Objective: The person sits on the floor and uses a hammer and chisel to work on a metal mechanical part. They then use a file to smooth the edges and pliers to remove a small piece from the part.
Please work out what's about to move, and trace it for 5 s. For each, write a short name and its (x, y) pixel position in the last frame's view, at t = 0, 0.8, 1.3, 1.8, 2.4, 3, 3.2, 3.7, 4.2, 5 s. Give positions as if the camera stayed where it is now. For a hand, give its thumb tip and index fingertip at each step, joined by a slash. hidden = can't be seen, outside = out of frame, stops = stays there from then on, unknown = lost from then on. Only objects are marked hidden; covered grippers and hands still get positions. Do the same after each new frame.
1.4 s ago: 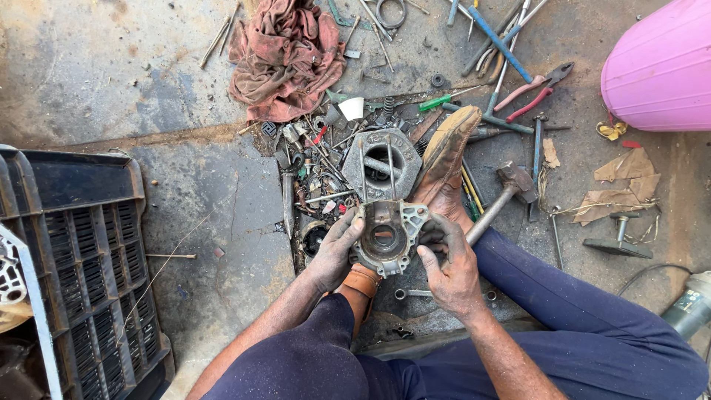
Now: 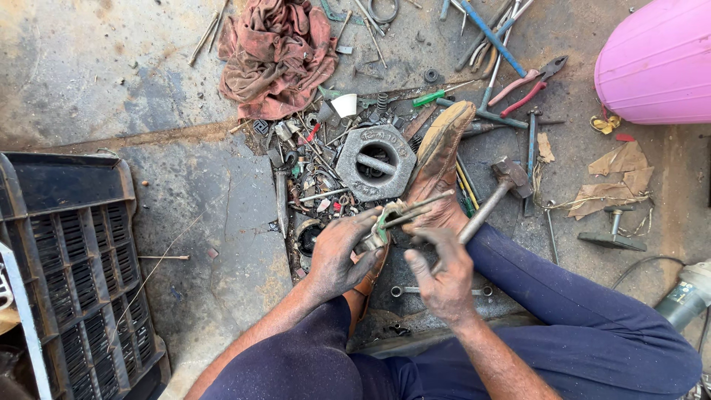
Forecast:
silver engine casing with long studs: (380, 228) (375, 231) (372, 231) (355, 204) (368, 181) (369, 182) (368, 178) (387, 173) stops
metal-handled hammer: (490, 204) (490, 204) (490, 204) (490, 204) (490, 204) (490, 204) (490, 204) (490, 204) (511, 120) (495, 128)
left hand: (380, 253)/(378, 217) (356, 220)/(341, 180) (379, 248)/(355, 198) (354, 209)/(339, 197) (370, 189)/(340, 182) (371, 193)/(341, 177) (354, 193)/(319, 180) (380, 213)/(364, 208) (382, 217)/(371, 203) (374, 211)/(364, 197)
right hand: (407, 251)/(414, 232) (413, 236)/(412, 225) (409, 223)/(403, 215) (407, 207)/(409, 192) (415, 228)/(415, 212) (460, 242)/(463, 223) (552, 244)/(559, 222) (474, 267)/(469, 256) (518, 73)/(505, 68) outside

